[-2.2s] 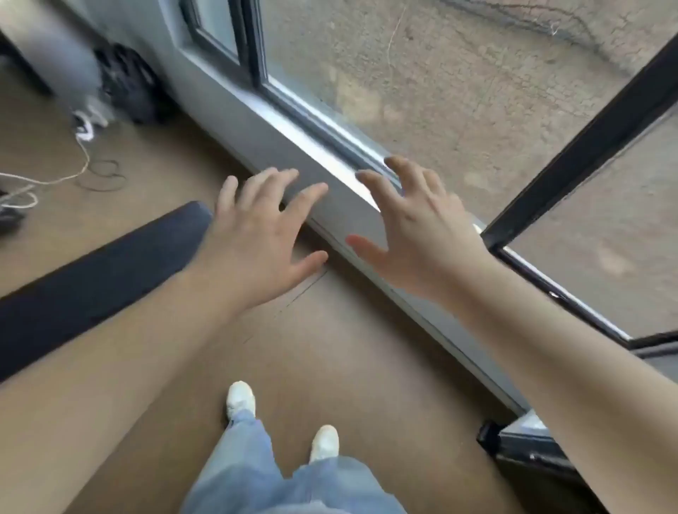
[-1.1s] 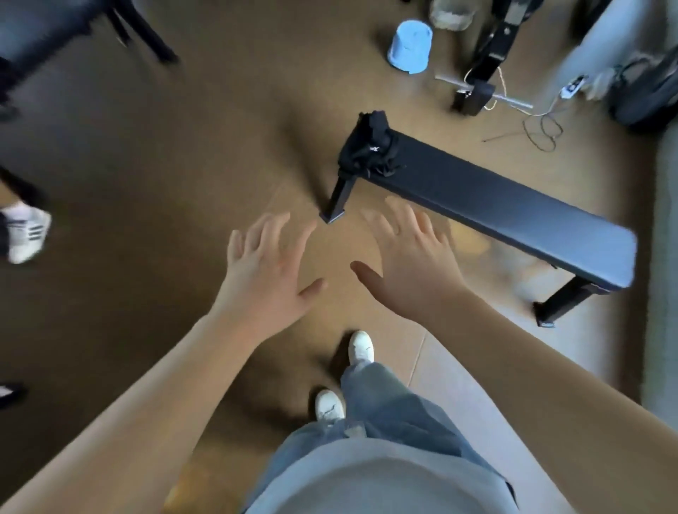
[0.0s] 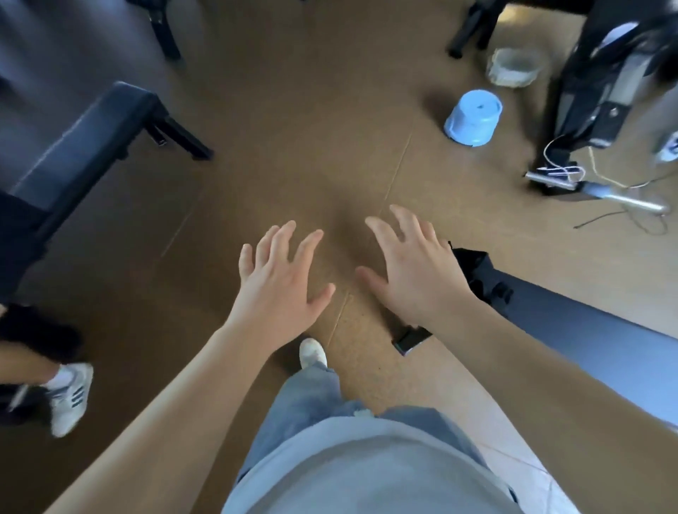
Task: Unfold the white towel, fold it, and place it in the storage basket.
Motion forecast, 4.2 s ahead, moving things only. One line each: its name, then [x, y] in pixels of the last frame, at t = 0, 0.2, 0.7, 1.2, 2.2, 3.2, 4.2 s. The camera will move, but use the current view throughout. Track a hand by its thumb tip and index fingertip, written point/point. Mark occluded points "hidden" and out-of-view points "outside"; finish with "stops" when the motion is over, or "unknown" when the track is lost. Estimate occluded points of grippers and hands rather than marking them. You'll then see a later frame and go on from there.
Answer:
left hand: [332, 280]/[315, 226] [318, 195]/[313, 148] [361, 58]/[363, 25] outside outside outside outside
right hand: [358, 265]/[372, 214] [355, 182]/[378, 140] [390, 52]/[413, 26] outside outside outside outside

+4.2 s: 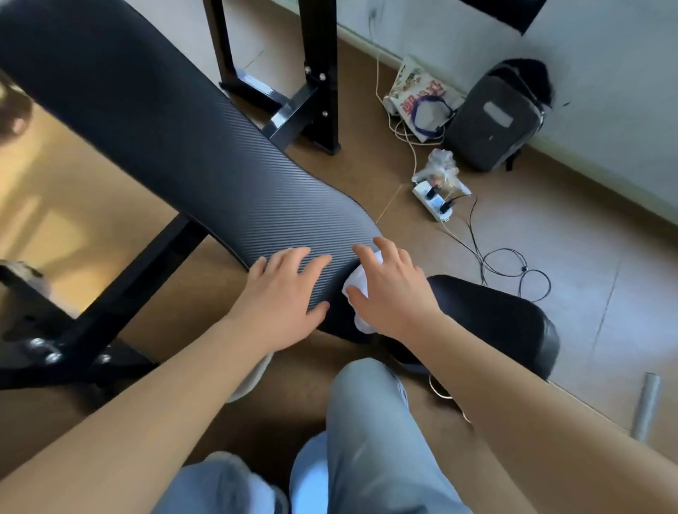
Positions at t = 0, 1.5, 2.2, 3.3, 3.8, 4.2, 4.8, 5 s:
white towel: [362, 288] [373, 308] [366, 306] [366, 305] [365, 308] [370, 316] stops
left hand: [328, 298]/[325, 249] [347, 290]/[345, 283] [341, 296]/[339, 293] [342, 297]/[339, 294] [341, 295]/[340, 290] [369, 324]/[358, 296] [339, 285]/[346, 285] [361, 300]/[351, 291]
right hand: [347, 283]/[356, 242] [347, 301]/[356, 271] [365, 333]/[357, 282] [379, 329]/[362, 287] [364, 319]/[351, 295] [367, 303]/[362, 296] [380, 298]/[381, 290] [404, 287]/[399, 276]

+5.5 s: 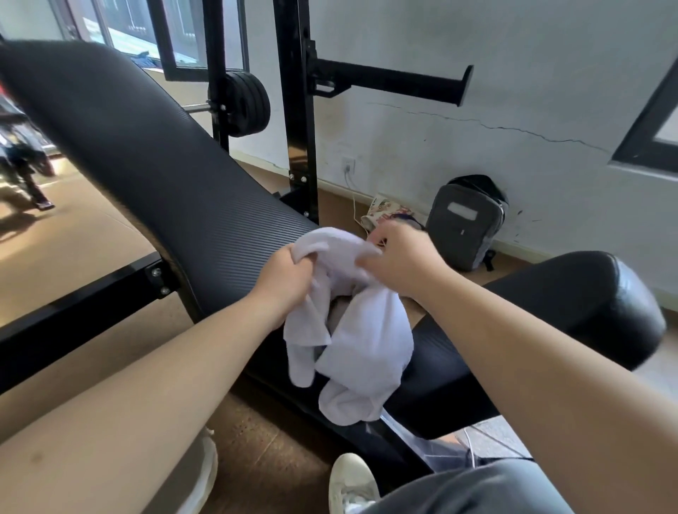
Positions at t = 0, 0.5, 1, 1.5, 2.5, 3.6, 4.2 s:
white towel: [352, 323] [359, 334] [328, 307] [366, 289] [297, 293] [268, 305] [264, 293]
left hand: [309, 251]/[317, 256] [385, 319]/[364, 240] [300, 247]/[301, 246] [388, 308]/[355, 243] [287, 260]/[287, 247] [239, 241]/[245, 246] [176, 219]/[183, 222]
right hand: [360, 252]/[368, 245] [387, 257]/[378, 256] [328, 296]/[335, 256] [374, 237]/[369, 210] [315, 253]/[300, 236] [314, 256]/[303, 255] [357, 280]/[348, 289]

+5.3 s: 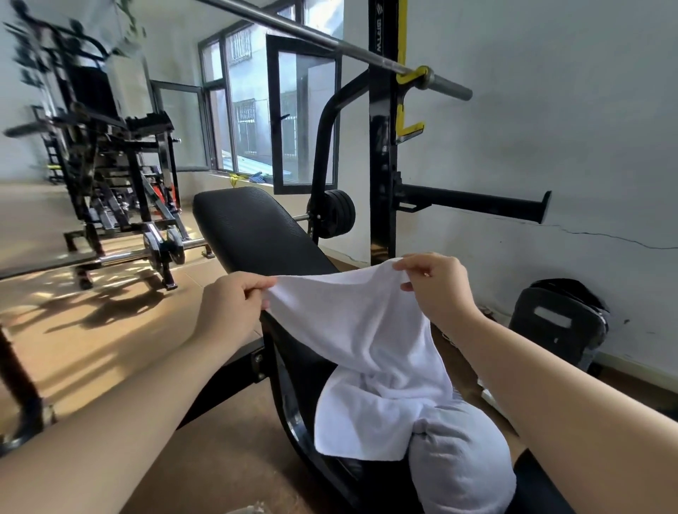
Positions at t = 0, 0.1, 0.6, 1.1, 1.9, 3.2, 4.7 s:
white towel: [366, 355] [363, 348] [336, 322] [317, 300] [296, 282] [311, 303] [327, 329]
left hand: [256, 288]/[273, 276] [257, 283]/[264, 267] [247, 268]/[245, 241] [235, 248]/[233, 224] [207, 232]/[208, 221] [310, 337]/[304, 319] [301, 356]/[300, 351]
right hand: [419, 269]/[395, 269] [404, 266]/[378, 265] [359, 254]/[348, 234] [323, 240]/[325, 212] [290, 230]/[289, 227] [373, 330]/[374, 322] [365, 349]/[359, 327]

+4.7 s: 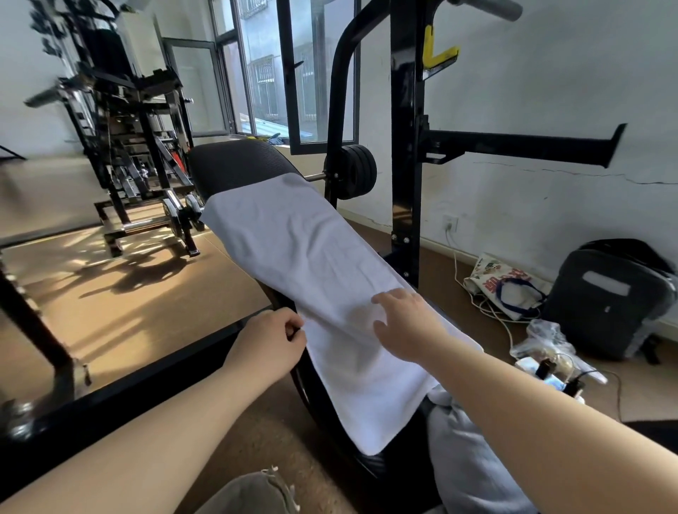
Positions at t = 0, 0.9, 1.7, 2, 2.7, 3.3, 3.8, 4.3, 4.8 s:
white towel: [334, 297] [315, 305] [335, 307] [334, 305] [323, 291] [312, 270] [298, 257] [280, 245] [278, 254]
left hand: [302, 328]/[302, 321] [293, 349]/[290, 341] [399, 448]/[401, 423] [388, 491]/[391, 436] [339, 363]/[333, 368] [259, 277]/[265, 286] [216, 223]/[222, 230] [182, 184]/[187, 192] [182, 208]/[186, 214]
right hand: [378, 319]/[372, 295] [370, 331]/[337, 296] [437, 368]/[436, 340] [447, 369]/[451, 339] [448, 329]/[439, 312] [411, 256]/[404, 252] [367, 197]/[362, 204] [325, 166]/[322, 175] [304, 180]/[304, 190]

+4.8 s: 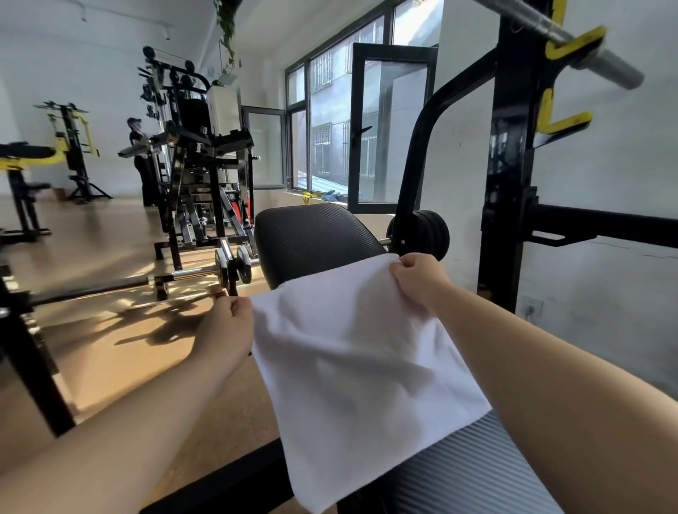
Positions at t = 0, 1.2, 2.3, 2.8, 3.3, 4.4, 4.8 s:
white towel: [355, 366] [368, 348] outside outside outside outside outside
left hand: [240, 293]/[243, 297] [220, 288]/[232, 287] outside outside outside outside outside
right hand: [397, 262]/[393, 275] [452, 204]/[443, 208] [591, 347]/[571, 358] [442, 436]/[425, 452] [281, 512]/[278, 494] outside outside

